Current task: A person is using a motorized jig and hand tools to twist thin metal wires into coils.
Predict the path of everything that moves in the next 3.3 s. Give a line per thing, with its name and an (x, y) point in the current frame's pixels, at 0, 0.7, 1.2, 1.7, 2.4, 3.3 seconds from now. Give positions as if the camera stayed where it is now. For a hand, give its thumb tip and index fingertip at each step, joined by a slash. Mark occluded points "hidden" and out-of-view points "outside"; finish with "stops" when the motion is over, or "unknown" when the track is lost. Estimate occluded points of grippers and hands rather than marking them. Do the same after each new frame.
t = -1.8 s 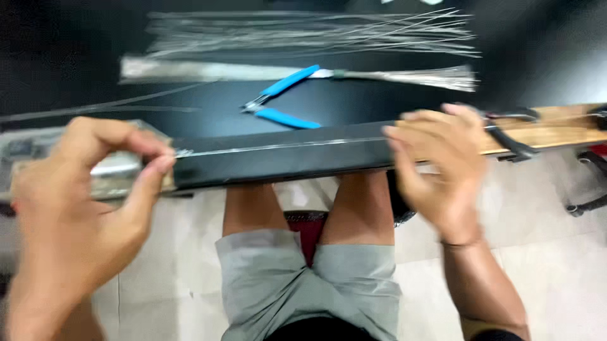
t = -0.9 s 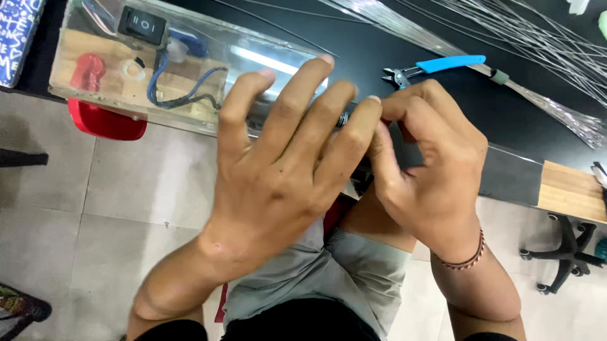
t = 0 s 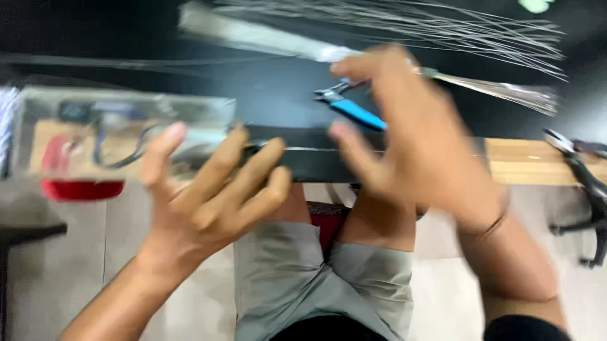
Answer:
black-handled pliers: (579, 155) (579, 155) (579, 155) (511, 177) (268, 194) (352, 228)
long silver core wire: (327, 150) (459, 158) (452, 156) (433, 148) (472, 149) (479, 150)
left hand: (273, 157)/(274, 179) (265, 149)/(271, 173) (261, 172)/(261, 163) (243, 169)/(293, 121) (267, 158)/(307, 129) (271, 154)/(287, 140)

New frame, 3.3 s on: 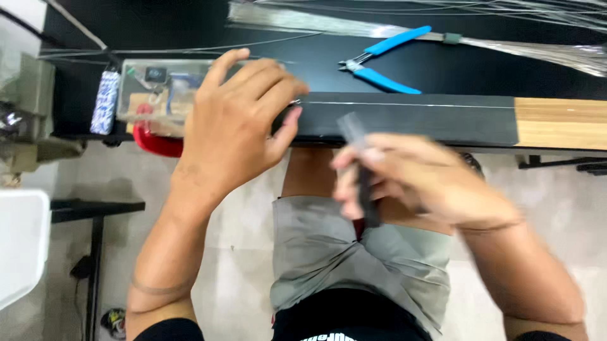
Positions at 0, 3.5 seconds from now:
black-handled pliers: (363, 175) (504, 64)
right hand: (361, 154)/(332, 169) outside

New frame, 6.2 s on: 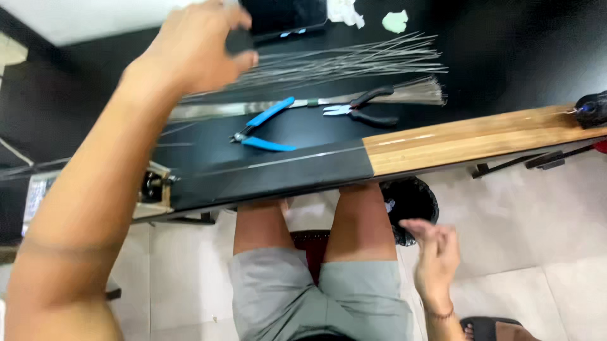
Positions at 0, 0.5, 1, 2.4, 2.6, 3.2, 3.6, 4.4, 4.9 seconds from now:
fine wrapping wire: hidden (207, 263) (180, 242) (187, 170) (176, 190) (254, 204) (260, 207) (272, 209) (280, 210)
right hand: (426, 228)/(421, 231) (219, 258)/(216, 256) (189, 235)/(192, 235) (210, 175)/(213, 173) (191, 203)/(188, 202) (269, 327)/(266, 322) (269, 321)/(262, 309) (279, 313)/(273, 301) (287, 311)/(281, 299)

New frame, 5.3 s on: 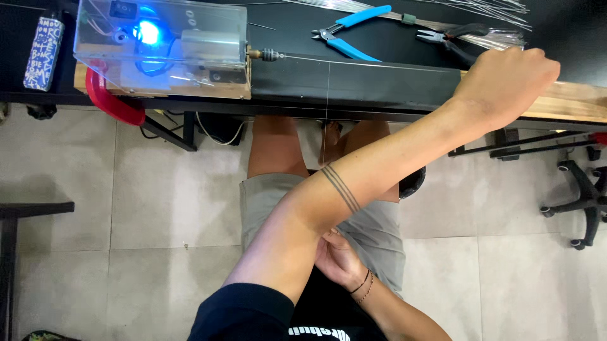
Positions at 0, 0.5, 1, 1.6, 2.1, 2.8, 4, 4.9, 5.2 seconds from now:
fine wrapping wire: (325, 133) (331, 134) (335, 133) (341, 134) (346, 136) (354, 137) (365, 137) (373, 138) (376, 138)
left hand: (493, 84)/(522, 92) (501, 84)/(526, 92) (505, 82)/(527, 91) (505, 82)/(530, 91) (509, 82)/(531, 92) (513, 84)/(534, 94) (528, 82)/(541, 93) (536, 83)/(544, 94) (539, 82)/(547, 96)
right hand: (320, 231)/(312, 222) (327, 231)/(323, 229) (330, 229)/(323, 222) (334, 229)/(336, 233) (341, 226)/(340, 236) (352, 227)/(350, 235) (364, 230)/(358, 227) (372, 230)/(366, 227) (375, 231)/(369, 227)

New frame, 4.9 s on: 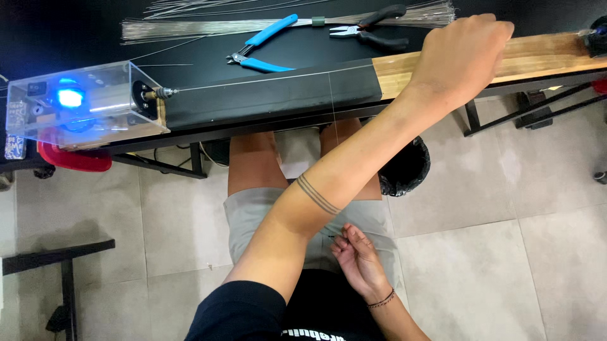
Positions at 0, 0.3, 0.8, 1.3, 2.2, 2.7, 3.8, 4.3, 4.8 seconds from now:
fine wrapping wire: (337, 137) (340, 137) (347, 134) (353, 129) (365, 117) (373, 114) (392, 166) (397, 161) (404, 177)
left hand: (475, 48)/(485, 57) (476, 46)/(486, 59) (481, 47)/(489, 60) (487, 44)/(491, 57) (502, 39)/(496, 55) (499, 41)/(496, 57) (509, 39)/(502, 51) (507, 39)/(503, 53) (457, 115)/(474, 116)
right hand: (351, 230)/(345, 228) (354, 230)/(349, 227) (360, 230)/(355, 228) (367, 229)/(363, 226) (379, 228)/(373, 224) (386, 226)/(380, 223) (401, 222)/(394, 218) (406, 220)/(399, 218) (412, 218)/(405, 217)

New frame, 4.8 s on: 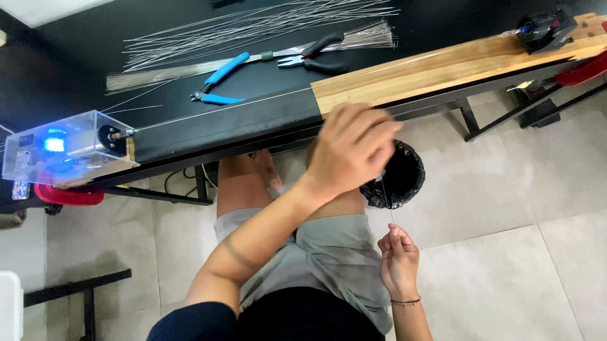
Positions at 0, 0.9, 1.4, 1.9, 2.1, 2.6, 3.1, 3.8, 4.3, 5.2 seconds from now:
fine wrapping wire: (384, 189) (385, 155) (391, 153) (399, 151) (402, 150) (410, 147) (416, 144) (424, 138) (435, 136) (444, 128)
left hand: (385, 128)/(398, 127) (311, 128)/(309, 93) stops
right hand: (395, 230)/(389, 230) (404, 227)/(398, 226) (409, 226)/(404, 224) (415, 225)/(409, 223) (417, 223)/(412, 222) (424, 218)/(420, 213) (430, 214)/(427, 209) (439, 207)/(435, 202) (445, 200)/(439, 199) (455, 186)/(450, 184)

